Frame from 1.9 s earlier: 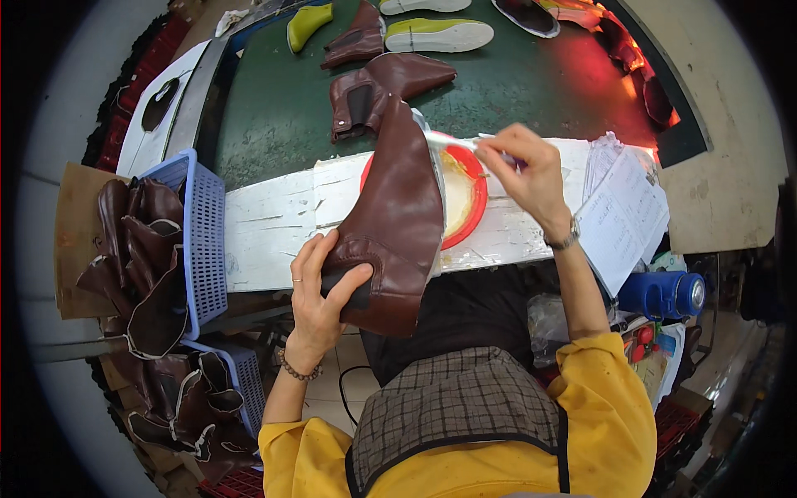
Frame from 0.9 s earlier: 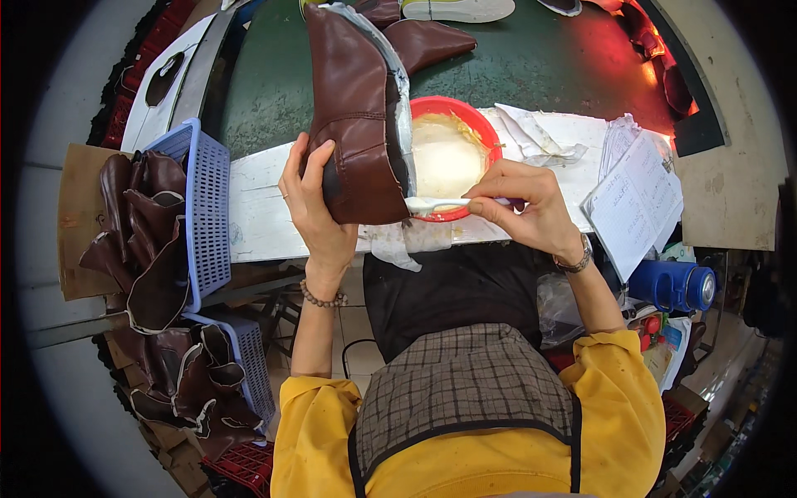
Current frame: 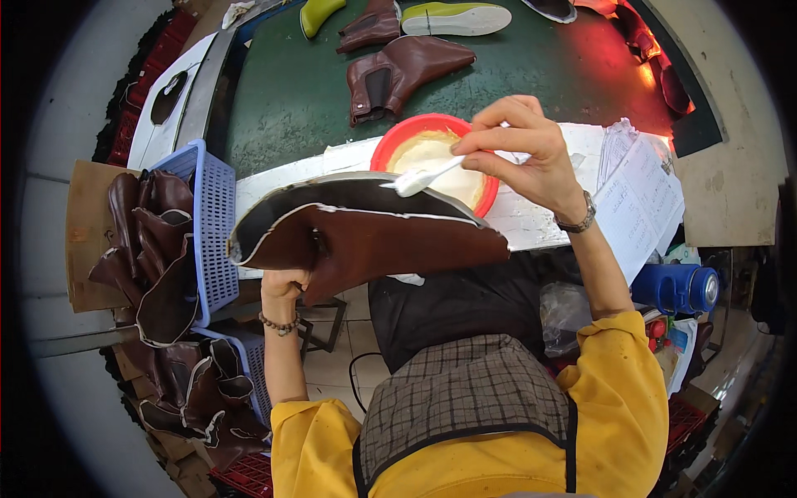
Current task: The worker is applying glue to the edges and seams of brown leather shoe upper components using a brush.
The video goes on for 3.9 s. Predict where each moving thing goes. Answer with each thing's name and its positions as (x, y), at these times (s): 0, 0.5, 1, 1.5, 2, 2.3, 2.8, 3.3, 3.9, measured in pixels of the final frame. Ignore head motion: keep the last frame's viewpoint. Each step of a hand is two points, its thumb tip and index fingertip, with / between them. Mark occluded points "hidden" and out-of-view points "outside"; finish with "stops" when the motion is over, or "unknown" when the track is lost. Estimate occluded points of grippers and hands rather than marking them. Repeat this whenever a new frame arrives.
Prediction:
white glue brush: (443, 168) (472, 174) (427, 179) (440, 91) (514, 127) (520, 132) (517, 119) (515, 118) (508, 119)
brown leather boot upper: (367, 237) (385, 242) (454, 265) (394, 232) (285, 113) (305, 62) stops
brown leather boot upper: (168, 299) (168, 299) (168, 299) (168, 299) (168, 299) (168, 299) (168, 299) (168, 299) (168, 244)
left hand: (306, 275)/(304, 212) (323, 290)/(342, 224) (372, 304)/(407, 268) (329, 302)/(354, 256) (276, 141)/(264, 121) (277, 83)/(273, 64) (189, 300)/(185, 285) (152, 380)/(144, 371) (193, 273)/(176, 259)
right hand: (472, 168)/(465, 152) (492, 175)/(488, 161) (450, 176)/(439, 160) (456, 101)/(448, 91) (515, 143)/(513, 138) (517, 149)/(514, 143) (517, 134)/(517, 125) (515, 132)/(514, 123) (509, 138)/(508, 128)

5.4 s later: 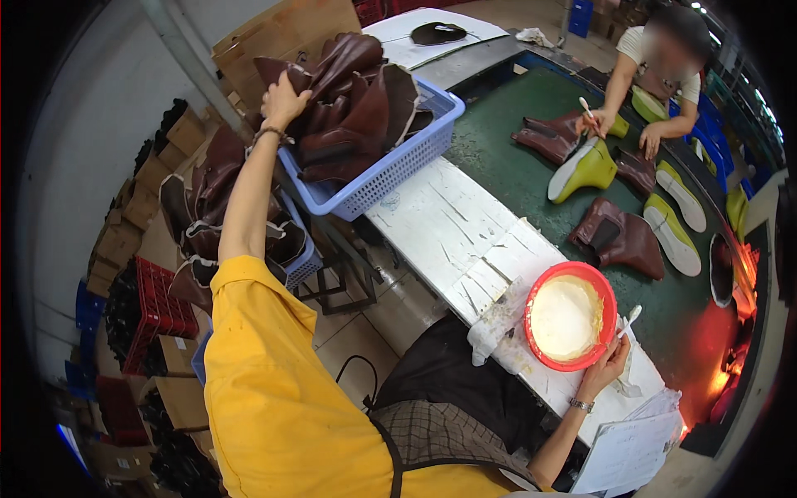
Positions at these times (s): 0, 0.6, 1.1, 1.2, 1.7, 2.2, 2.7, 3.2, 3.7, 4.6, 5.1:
white glue brush: (625, 326) (623, 319) (591, 336) (594, 348) (583, 324) (569, 333) (598, 345) (601, 339) (607, 308) (573, 324) (591, 315)
brown leather boot upper: (285, 78) (500, 143) (480, 255) (475, 252) (481, 329) (520, 287) (496, 259) (497, 249) (539, 296) (540, 227) (482, 281)
left hand: (312, 88)/(291, 71) (418, 181)/(446, 156) (503, 270)/(507, 208) (498, 260)/(506, 206) (509, 314)/(511, 309) (530, 253)/(529, 251) (470, 295)/(492, 218) (449, 262)/(469, 244) (489, 302)/(497, 286) (492, 242)/(500, 217) (431, 257)/(455, 234)
right hand: (617, 340)/(622, 333) (624, 335)/(629, 326) (591, 348)/(596, 343) (601, 354)/(606, 348) (596, 333)/(602, 322) (574, 342)/(583, 333) (602, 355)/(605, 351) (602, 351)/(606, 347) (603, 325)/(610, 319) (574, 344)/(576, 339) (602, 329)/(610, 320)

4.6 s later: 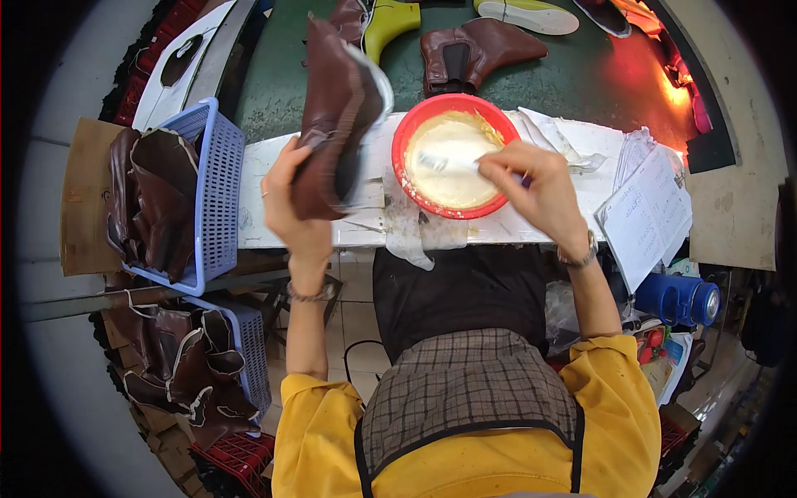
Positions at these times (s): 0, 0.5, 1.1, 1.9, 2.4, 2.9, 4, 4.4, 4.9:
white glue brush: (463, 166) (472, 142) (474, 147) (427, 137) (488, 153) (560, 125) (547, 124) (558, 125) (505, 130)
brown leather boot upper: (336, 122) (354, 208) (389, 209) (425, 233) (363, 209) (289, 77) (302, 73) (346, 68) (346, 68)
brown leather boot upper: (164, 197) (164, 197) (164, 197) (164, 197) (164, 197) (164, 197) (164, 197) (164, 197) (142, 175)
left hand: (319, 176)/(297, 153) (298, 234)/(298, 197) (324, 235)/(329, 196) (370, 256)/(387, 229) (309, 242)/(308, 211) (302, 136)/(310, 123) (336, 84)/(337, 81) (338, 119)/(330, 102) (126, 177)/(111, 182)
right hand: (483, 182)/(481, 176) (497, 143)/(496, 129) (495, 152)/(493, 139) (453, 137)/(448, 126) (496, 158)/(496, 148) (556, 134)/(547, 132) (549, 139)/(543, 137) (555, 141)/(549, 138) (526, 132)/(521, 125)

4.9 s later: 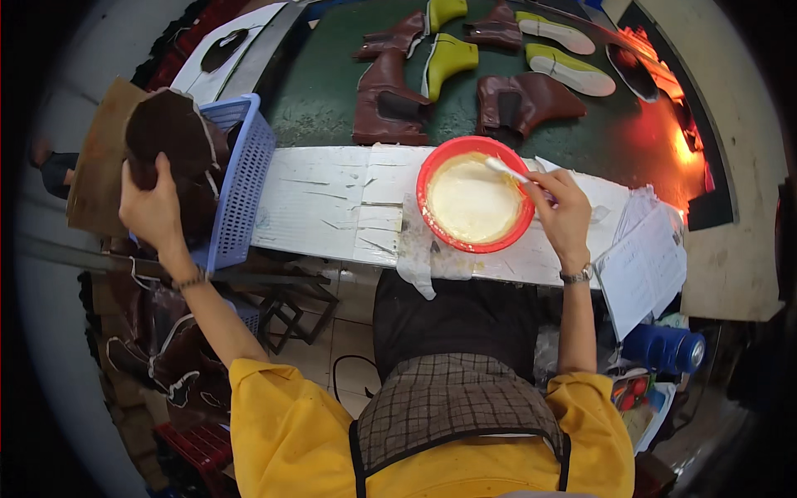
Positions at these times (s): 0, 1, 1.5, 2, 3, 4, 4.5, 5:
white glue brush: (521, 178) (487, 204) (543, 195) (532, 204) (516, 192) (475, 238) (517, 184) (508, 198)
brown leather boot upper: (387, 103) (387, 103) (387, 103) (392, 87) (405, 104) stops
brown leather boot upper: (174, 152) (381, 208) (334, 185) (317, 174) (345, 171) (391, 138) (399, 200) (377, 256)
left hand: (160, 149)/(143, 149) (371, 175)/(368, 164) (330, 144)/(302, 110) (399, 125)/(417, 106) (326, 241)/(322, 185) (382, 199)/(334, 159) (356, 237)/(317, 182) (306, 245)/(329, 201)
right hand: (539, 182)/(535, 175) (499, 213)/(502, 201) (551, 201)/(550, 207) (543, 204)/(543, 216) (528, 205)/(530, 194) (492, 248)/(490, 234) (526, 197)/(528, 185) (520, 205)/(523, 204)

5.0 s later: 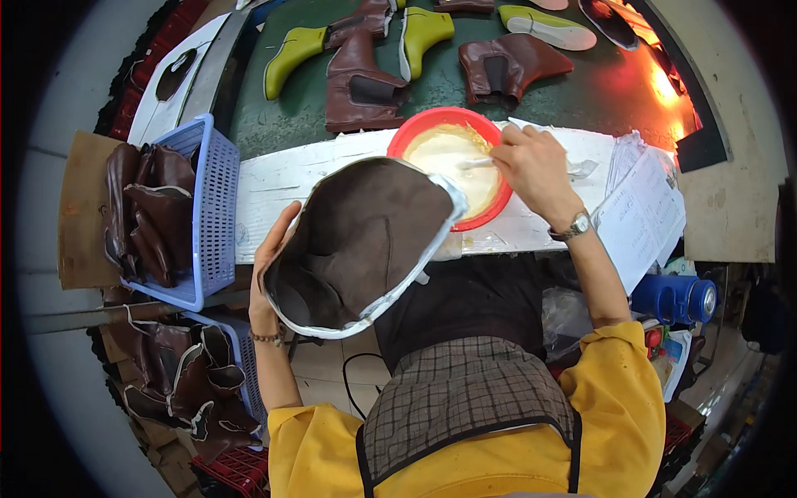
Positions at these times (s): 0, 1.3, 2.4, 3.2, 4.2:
white glue brush: (486, 162) (462, 174) (422, 181) (539, 152) (536, 139)
brown leather boot upper: (359, 249) (401, 259) (444, 261) (258, 41) (279, 32)
left hand: (280, 256)/(296, 204) (327, 249)/(341, 218) (375, 275)/(410, 270) (256, 67)/(249, 52) (189, 223)/(187, 205)
right hand: (500, 167)/(503, 166) (486, 171)/(481, 158) (447, 175)/(440, 162) (537, 169)/(533, 163) (537, 156)/(533, 156)

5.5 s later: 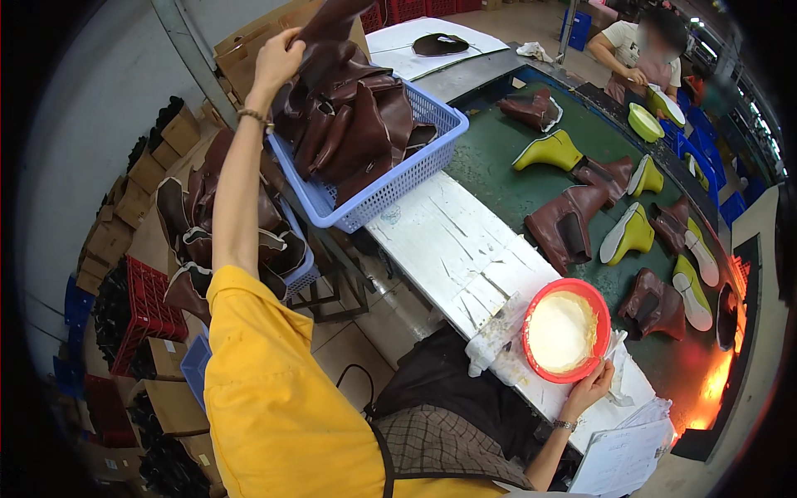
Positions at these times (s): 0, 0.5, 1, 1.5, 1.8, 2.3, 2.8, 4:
white glue brush: (613, 351) (619, 352) (614, 356) (608, 361) (600, 330) (589, 362) (603, 346) (587, 353)
brown leather boot upper: (326, 31) (438, 125) (399, 146) stops
brown leather boot upper: hidden hidden (301, 94) (315, 59) (377, 58) (467, 259) (481, 295) (483, 262)
left hand: (304, 42)/(305, 32) (410, 95)/(414, 84) (378, 80)/(366, 88) (280, 72)/(285, 59) (321, 48)/(342, 30) (494, 262)/(493, 212) (515, 299)/(516, 277) (470, 294)/(487, 221)
right hand: (602, 363)/(600, 360) (609, 365)/(602, 359) (605, 369)/(604, 364) (601, 371)/(599, 366) (608, 341)/(608, 336) (593, 371)/(598, 365) (607, 359)/(612, 352) (592, 360)/(595, 357)

